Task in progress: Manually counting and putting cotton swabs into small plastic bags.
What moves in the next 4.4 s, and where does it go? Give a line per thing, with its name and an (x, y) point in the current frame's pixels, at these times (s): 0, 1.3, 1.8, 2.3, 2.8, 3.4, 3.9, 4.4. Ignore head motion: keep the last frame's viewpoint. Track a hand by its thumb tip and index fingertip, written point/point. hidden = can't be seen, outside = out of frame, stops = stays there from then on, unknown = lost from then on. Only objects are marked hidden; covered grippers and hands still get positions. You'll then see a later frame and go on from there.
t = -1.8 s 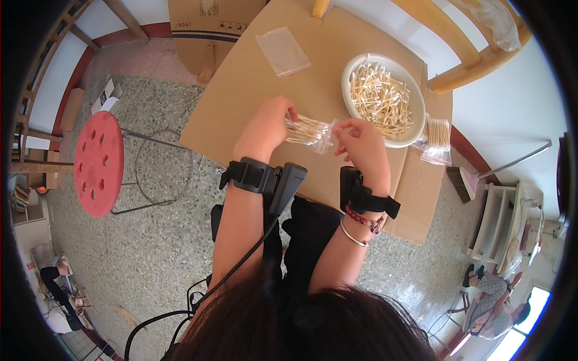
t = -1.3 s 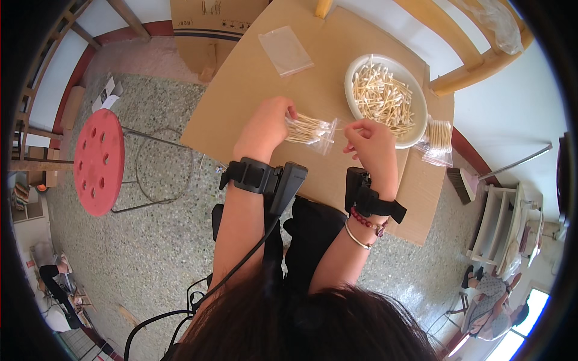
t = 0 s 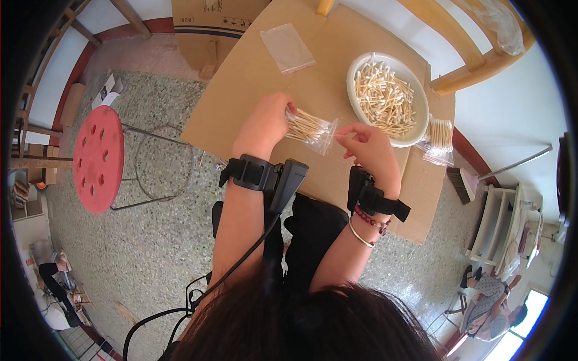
right hand: (339, 138)/(341, 139) (328, 127)/(329, 124) (330, 134)/(328, 132) (322, 127)/(324, 127) (327, 127)/(325, 122) (322, 131)/(317, 123) (319, 139)/(316, 129) (315, 141)/(317, 136)

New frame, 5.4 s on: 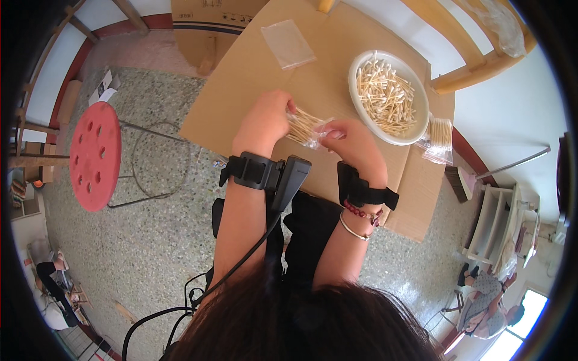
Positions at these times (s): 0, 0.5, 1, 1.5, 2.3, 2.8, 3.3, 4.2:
small clear bag of cotton swabs: (306, 128) (310, 122) (309, 100) (331, 104) (327, 106) (305, 97) (314, 103) (347, 108)
left hand: (283, 129)/(287, 110) (304, 128)/(300, 96) (317, 120)/(301, 93) (327, 103)/(316, 94) (324, 97)/(313, 93) (300, 107)/(311, 100) (305, 97)/(310, 88) (358, 71)/(357, 66)
right hand: (321, 141)/(320, 136) (327, 129)/(326, 122) (322, 108)/(327, 98) (345, 94)/(350, 78) (341, 106)/(347, 83) (384, 94)/(387, 84) (380, 86)/(383, 80) (385, 84)/(386, 78)

